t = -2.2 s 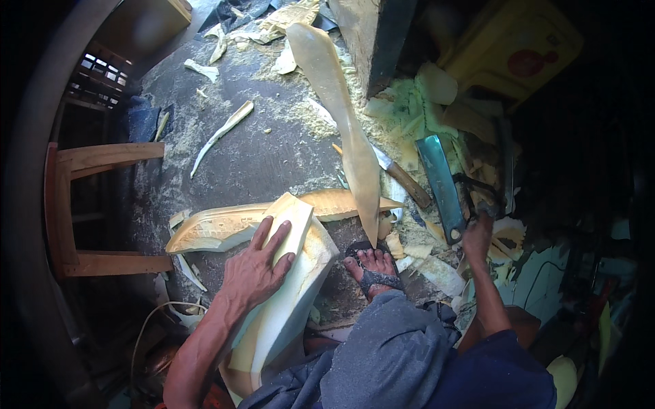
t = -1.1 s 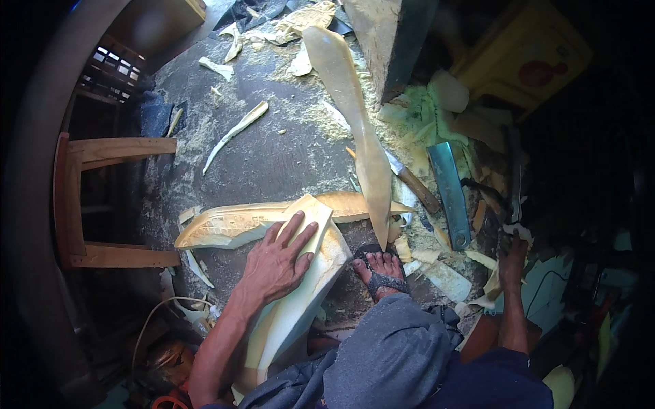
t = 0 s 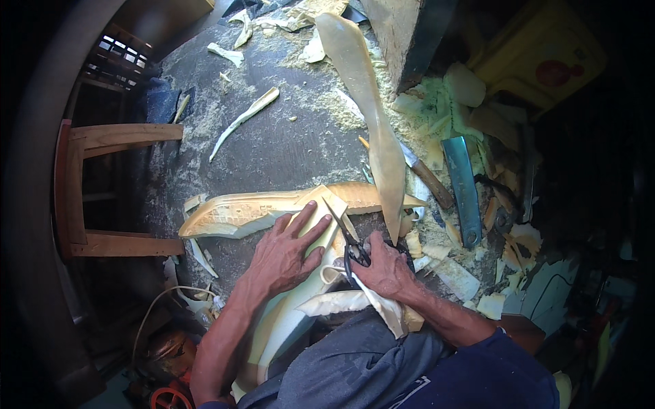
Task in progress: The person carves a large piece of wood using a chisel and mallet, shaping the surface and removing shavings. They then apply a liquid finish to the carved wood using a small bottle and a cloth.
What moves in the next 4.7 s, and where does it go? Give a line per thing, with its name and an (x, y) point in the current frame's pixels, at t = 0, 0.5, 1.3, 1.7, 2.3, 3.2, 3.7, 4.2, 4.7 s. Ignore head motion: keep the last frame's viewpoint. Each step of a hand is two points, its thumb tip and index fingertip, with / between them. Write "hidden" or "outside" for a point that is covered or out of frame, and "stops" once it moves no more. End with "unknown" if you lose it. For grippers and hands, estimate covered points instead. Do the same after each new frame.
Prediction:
large foam motorcycle seat: (283, 315) (294, 305) (280, 302) (289, 301) (281, 314) (278, 313) (285, 305) (301, 332) (307, 325)
tapered ridged foam wedge: (292, 254) (290, 251) (291, 261) (288, 273) (282, 288) (277, 292) (288, 286) (287, 296) (288, 294)
black-handled scissors: (350, 242) (367, 240) (383, 210) (385, 228) (369, 237) (349, 256) (381, 130) stops
long white foam scrap: (374, 300) (409, 278) (438, 176) (442, 192) (418, 196) (395, 220) (383, 184) stops
left hand: (320, 252)/(327, 219) (314, 257)/(324, 224) (328, 281)/(342, 244) (338, 298)/(352, 265) (342, 302)/(354, 268) (342, 303)/(356, 270) (336, 299)/(349, 271) (284, 322)/(268, 290) (270, 322)/(252, 289)
right hand: (345, 263)/(372, 249) (377, 253)/(388, 233) (396, 204)/(389, 189) (401, 222)/(378, 206) (380, 231)/(364, 212) (348, 249)/(335, 228) (398, 151)/(381, 134) (326, 250)/(324, 240) (328, 243)/(327, 236)

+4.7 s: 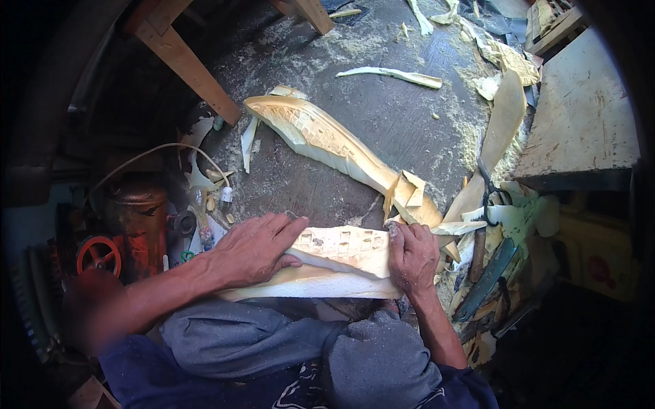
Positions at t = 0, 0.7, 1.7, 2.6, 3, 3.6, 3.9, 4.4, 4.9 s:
large foam motorcycle seat: (305, 283) (289, 242) (307, 182) (307, 182) (307, 182) (307, 182) (300, 174) (305, 171) (305, 171)
tapered ridged foam wedge: (333, 251) (339, 193) (233, 159) (337, 171) stops
plastic glue bottle with blue label: hidden hidden hidden (205, 199) (158, 211) (146, 203) (147, 212) (181, 229) (228, 207)
left hand: (296, 264)/(306, 221) (292, 194)/(293, 169) (247, 202)/(273, 201) (215, 211)/(199, 206) (149, 211)/(156, 195) (119, 193)/(138, 182) (120, 202)/(139, 193) (154, 214)/(175, 206) (206, 182)/(229, 184)
right hand: (394, 236)/(395, 228) (396, 204)/(411, 185) (389, 159)/(395, 123) (403, 177)/(398, 144) (351, 228)/(337, 199) (294, 276)/(283, 253) (275, 273)/(273, 238) (330, 239)/(339, 226) (269, 282)/(255, 245)

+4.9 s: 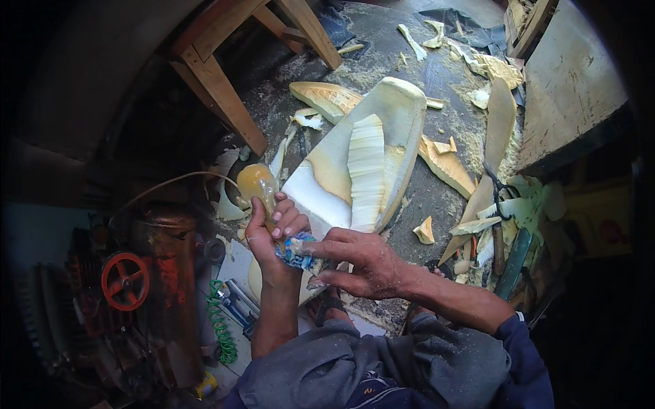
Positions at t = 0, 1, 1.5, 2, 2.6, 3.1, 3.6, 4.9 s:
plastic glue bottle with blue label: (274, 217) (260, 233) (258, 237) (260, 240) (255, 232) (250, 230) (249, 238) (246, 235)
small pale foam applicator strip: hidden hidden hidden hidden hidden hidden (445, 183) (334, 253)
left hand: (251, 196)/(275, 195) (228, 217)/(251, 211) (227, 221)/(251, 216) (228, 224)/(254, 218) (203, 233)/(246, 207) (202, 239)/(241, 194) (196, 230)/(235, 201) (182, 234)/(223, 186)
right hand: (322, 277)/(307, 243) (393, 206)/(402, 180) (390, 202)/(394, 209) (416, 208)/(421, 208) (408, 201)/(407, 186) (447, 159)/(445, 149) (440, 190)/(443, 171) (335, 258)/(329, 248)

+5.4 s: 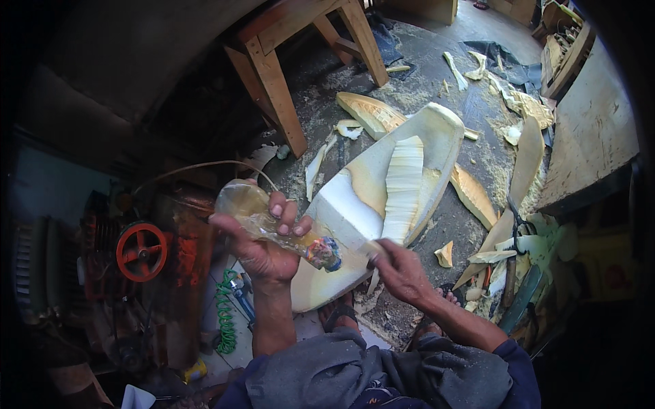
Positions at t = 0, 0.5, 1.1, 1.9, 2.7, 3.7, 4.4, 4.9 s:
plastic glue bottle with blue label: (278, 227) (346, 232) (343, 224) (260, 212) (283, 204) (380, 206) stops
small pale foam applicator strip: (372, 249) (374, 228) (375, 220) (341, 249) (353, 256) (422, 147) (417, 205) (418, 221)
left hand: (210, 223)/(256, 179) (294, 194)/(332, 192) (302, 198)/(337, 186) (212, 190)/(243, 189) (252, 191)/(280, 196) (371, 172)/(396, 192) (370, 171)/(395, 190) (369, 169)/(394, 187)
right hand: (371, 256)/(369, 248) (375, 234)/(376, 221) (378, 226)/(376, 217) (341, 257)/(337, 244) (362, 257)/(346, 246) (433, 153)/(425, 143) (430, 213)/(419, 201) (423, 230)/(413, 219)

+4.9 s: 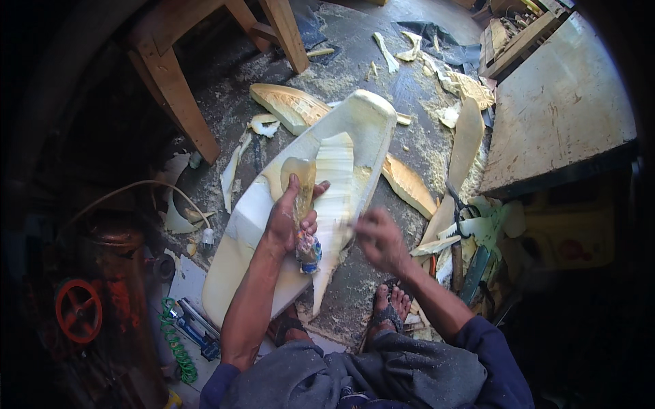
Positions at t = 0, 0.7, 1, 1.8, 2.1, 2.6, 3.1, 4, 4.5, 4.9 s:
plastic glue bottle with blue label: (304, 213) (304, 212) (299, 208) (220, 216) (211, 210) (220, 225) (229, 234) (227, 228) (209, 230) (189, 240)
small pale foam applicator strip: (350, 225) (351, 164) (345, 241) (285, 249) (307, 251) (302, 223) (294, 244) (303, 220) (295, 231) (399, 192)
thin pointed orange foam sliver: hidden hidden hidden (288, 292) (324, 305) hidden hidden (298, 267) (263, 279) (306, 284)
left hand: (289, 174)/(320, 189) (291, 174)/(321, 189) (275, 166)/(309, 179) (167, 186)/(205, 192) (163, 189)/(202, 185) (177, 206)/(210, 193) (194, 234)/(227, 188) (191, 209)/(213, 204) (179, 213)/(197, 206) (156, 228)/(175, 220)
right hand: (357, 234)/(344, 224) (364, 180)/(357, 169) (358, 244)/(347, 231) (288, 262)/(282, 250) (316, 263)/(292, 246) (294, 260)/(300, 216) (296, 276)/(289, 232) (290, 275)/(307, 211) (283, 279)/(298, 216) (372, 230)/(400, 191)

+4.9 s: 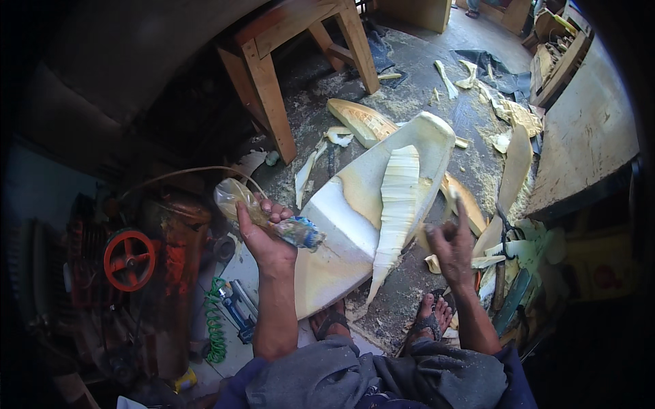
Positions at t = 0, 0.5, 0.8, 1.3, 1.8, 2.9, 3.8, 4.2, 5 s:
plastic glue bottle with blue label: (266, 217) (295, 200) (354, 220) (350, 252) (349, 260) (335, 240) (292, 225) (269, 230) (286, 219)
small pale foam applicator strip: (453, 201) (448, 194) (390, 199) (368, 233) (370, 238) hidden (385, 217) (347, 261) (376, 256)
thin pointed orange foam sliver: (378, 250) (423, 258) (447, 261) stops
left hand: (237, 201)/(257, 198) (272, 208)/(291, 176) (325, 219)/(343, 183) (330, 207)/(327, 194) (296, 214)/(337, 197) (312, 212)/(340, 215) (261, 209)/(295, 213) (238, 207)/(264, 221) (258, 198)/(287, 209)
right hand: (428, 232)/(454, 201) (423, 241)/(454, 191) (367, 269)/(397, 204) (366, 298)/(366, 238) (373, 299)/(360, 250) (374, 259)/(389, 219) (368, 264)/(390, 208) (352, 274)/(350, 254) (382, 263)/(365, 258)

